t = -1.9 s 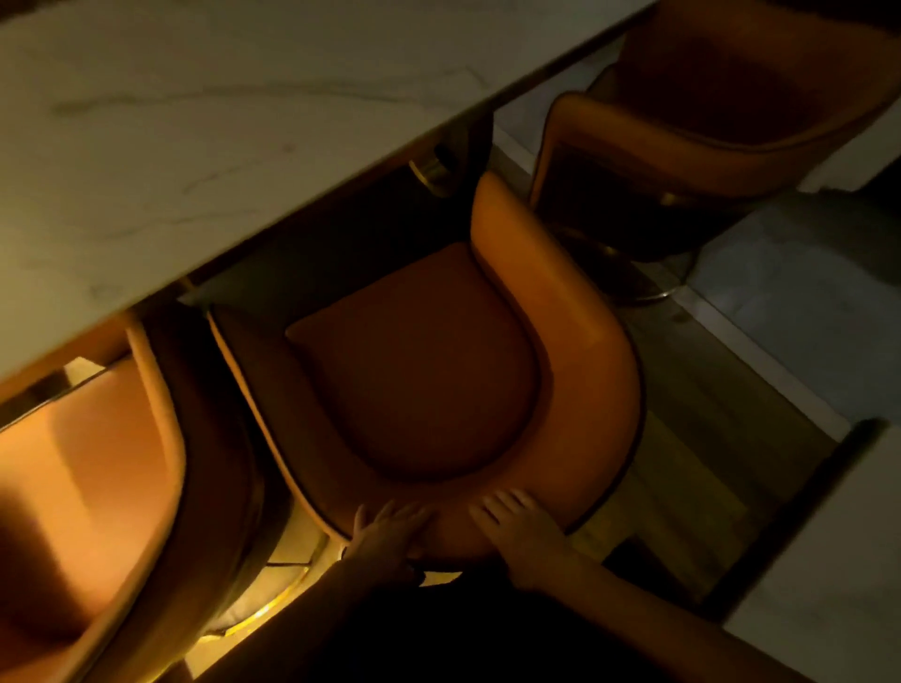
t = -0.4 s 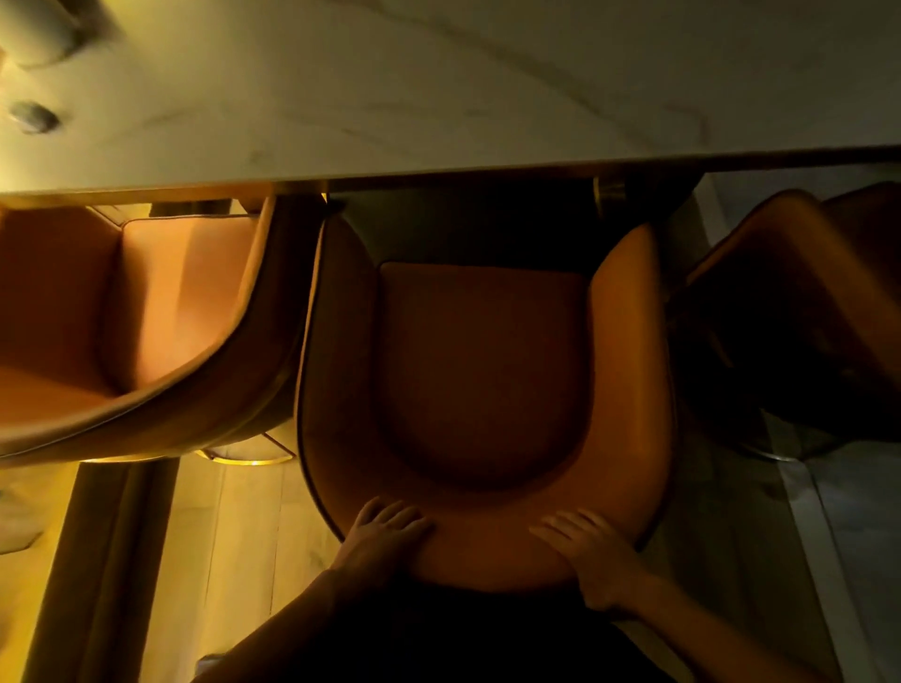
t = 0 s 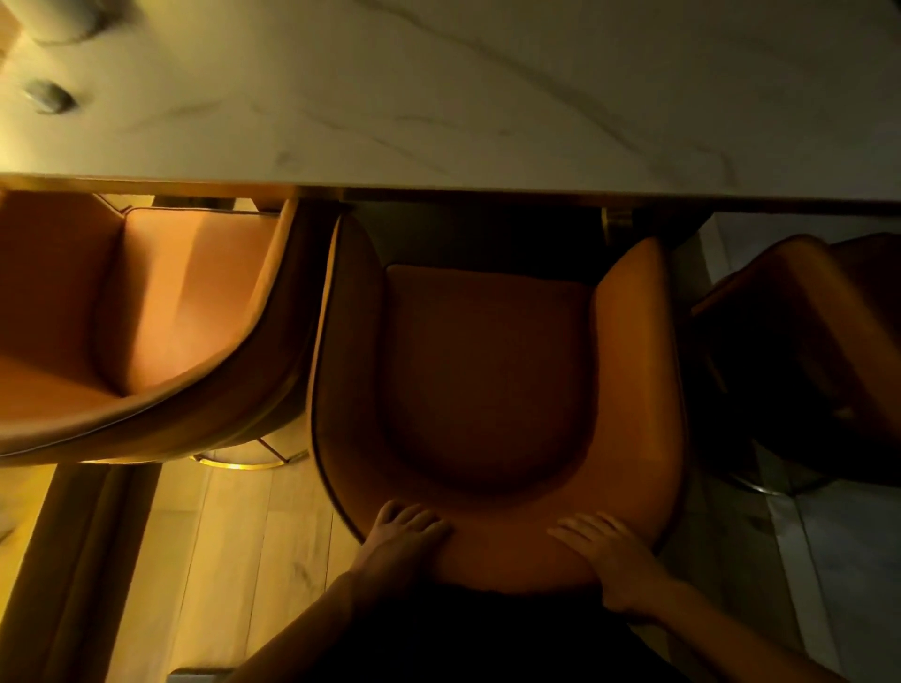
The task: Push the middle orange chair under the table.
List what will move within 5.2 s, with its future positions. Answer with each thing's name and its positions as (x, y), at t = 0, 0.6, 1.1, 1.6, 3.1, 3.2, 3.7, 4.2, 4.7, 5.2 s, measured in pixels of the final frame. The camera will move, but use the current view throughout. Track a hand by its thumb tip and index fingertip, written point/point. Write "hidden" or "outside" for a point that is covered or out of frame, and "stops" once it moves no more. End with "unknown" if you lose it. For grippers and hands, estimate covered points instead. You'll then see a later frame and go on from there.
orange leather armchair: (493, 401) (486, 356) (507, 369) (523, 396) (510, 337) (511, 334) (513, 296) (513, 293) (511, 297) (512, 306)
left hand: (429, 575)/(443, 550) (447, 514)/(460, 471) (435, 518)/(458, 467) (470, 538)/(483, 508) (543, 514)/(516, 477) (545, 506)/(516, 468) (553, 447)/(520, 411) (555, 442)/(525, 406) (556, 443)/(523, 391) (557, 450)/(523, 393)
right hand: (579, 591)/(545, 520) (599, 535)/(544, 470) (596, 533)/(541, 471) (586, 543)/(541, 492) (557, 528)/(524, 473) (552, 514)/(525, 463) (541, 451)/(525, 405) (542, 452)/(525, 402) (540, 453)/(519, 395) (544, 453)/(521, 394)

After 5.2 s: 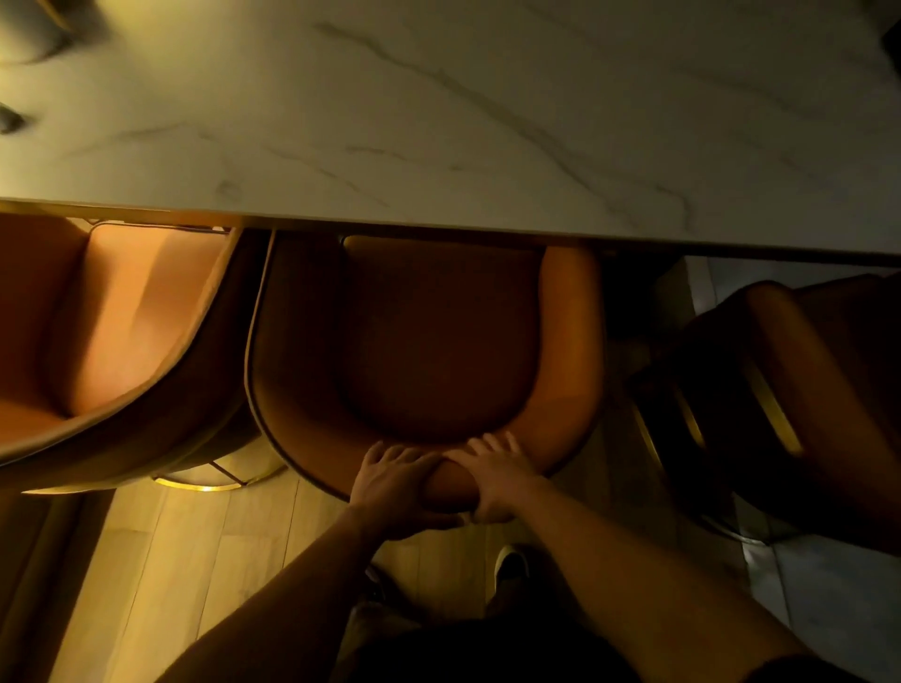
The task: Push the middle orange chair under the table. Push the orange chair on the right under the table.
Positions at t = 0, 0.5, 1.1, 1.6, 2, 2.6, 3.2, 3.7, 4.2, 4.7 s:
orange leather armchair: (429, 359) (422, 365) (415, 370) (421, 373) outside stops
orange leather armchair: (788, 408) (788, 408) (788, 408) (788, 408) (788, 408) (788, 408) (788, 408) (788, 408) outside outside
left hand: (464, 519)/(445, 448) (401, 510)/(405, 448) (396, 505)/(405, 452) (428, 512)/(410, 456) (537, 474)/(542, 466) outside outside outside outside outside
right hand: (462, 515)/(447, 447) (483, 506)/(467, 448) (494, 524)/(470, 455) (490, 500)/(490, 455) (617, 473)/(607, 453) outside outside outside outside outside

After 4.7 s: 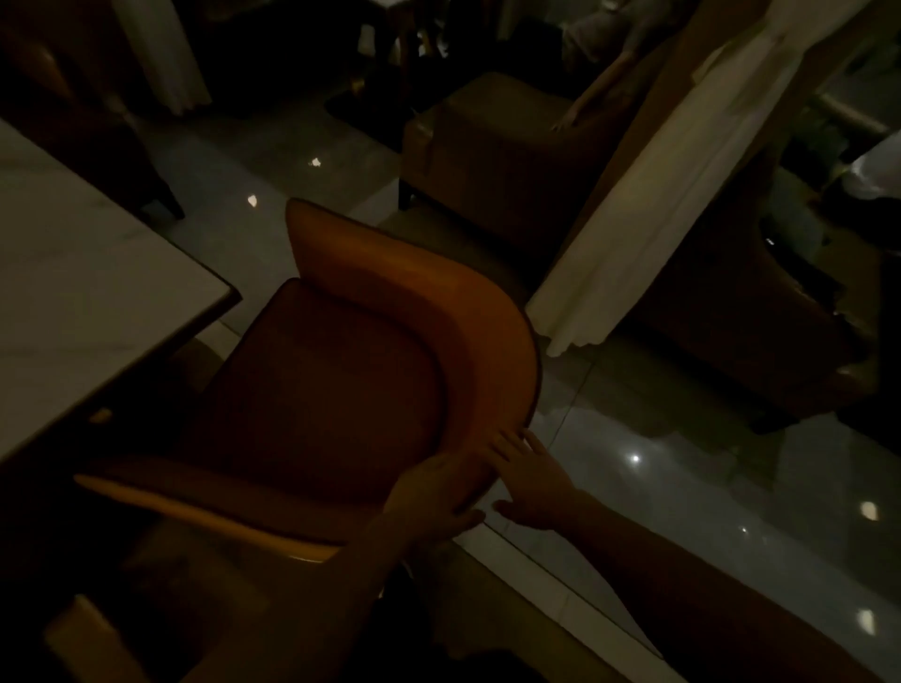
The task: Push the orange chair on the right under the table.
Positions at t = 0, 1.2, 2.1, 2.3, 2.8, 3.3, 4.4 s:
orange leather armchair: (338, 394) (341, 399) (347, 396) (349, 393) (359, 404) (378, 441) (380, 438)
left hand: (484, 507)/(471, 453) (529, 442)/(474, 420) (505, 454)/(473, 426) (501, 451)/(473, 428) (531, 464)/(513, 452) (592, 494)/(556, 477) (580, 458)/(557, 437)
right hand: (489, 499)/(477, 438) (541, 433)/(496, 414) (538, 431)/(490, 415) (537, 431)/(492, 418) (556, 443)/(518, 433) (609, 468)/(563, 456) (594, 406)/(555, 414)

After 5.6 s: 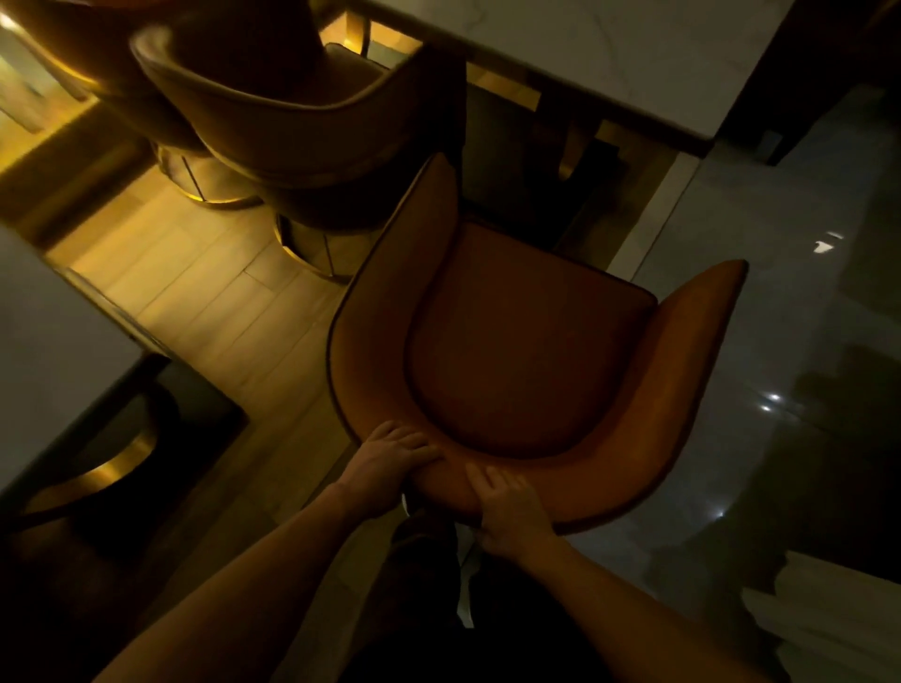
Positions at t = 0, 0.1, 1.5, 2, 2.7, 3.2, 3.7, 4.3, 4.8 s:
orange leather armchair: (521, 352) (526, 354) (476, 348) (454, 344) (414, 327) (422, 328) (432, 318) (441, 265) (437, 258)
left hand: (416, 473)/(445, 444) (421, 480)/(443, 442) (359, 408)/(387, 402) (328, 401)/(356, 400) (280, 401)/(314, 376) (339, 504)/(374, 439) (347, 474)/(373, 443) (382, 387)/(397, 356) (372, 393)/(394, 339)
right hand: (469, 520)/(468, 455) (478, 536)/(474, 466) (479, 537)/(474, 478) (442, 536)/(440, 478) (390, 520)/(399, 452) (409, 539)/(429, 460) (424, 496)/(425, 454) (435, 413)/(439, 376) (428, 412)/(439, 361)

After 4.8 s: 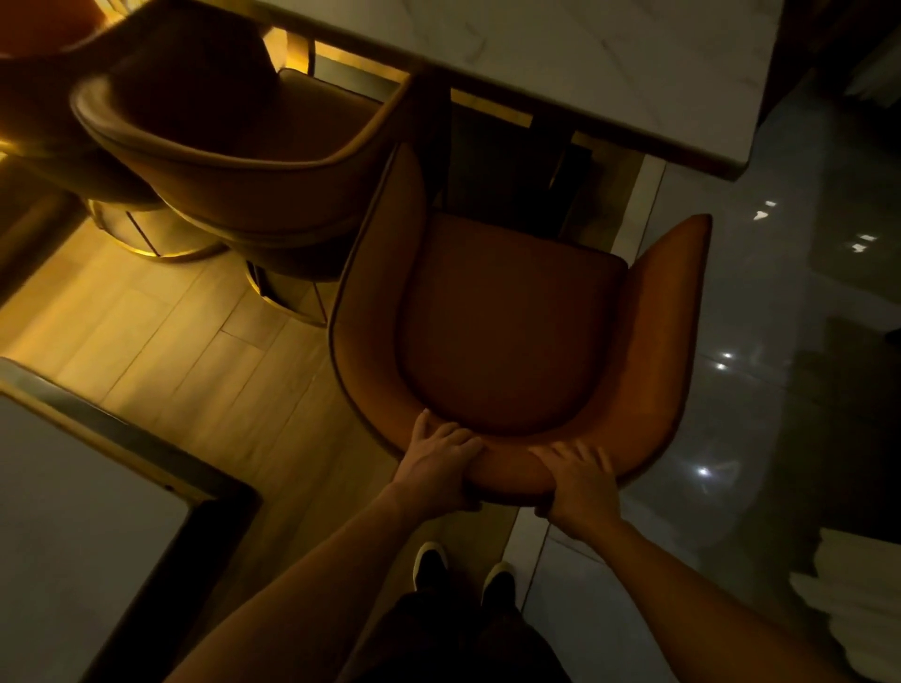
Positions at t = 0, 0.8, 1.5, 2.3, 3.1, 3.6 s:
orange leather armchair: (511, 335) (494, 303) (487, 304) (504, 286) (520, 254) (535, 221)
left hand: (481, 508)/(487, 437) (397, 429)/(407, 372) (387, 398)/(397, 353) (413, 389)/(427, 345) (479, 376)/(487, 331) (490, 313)/(503, 283)
right hand: (533, 508)/(529, 445) (493, 456)/(487, 408) (471, 440)/(473, 396) (517, 435)/(503, 378) (536, 388)/(524, 341) (546, 342)/(541, 296)

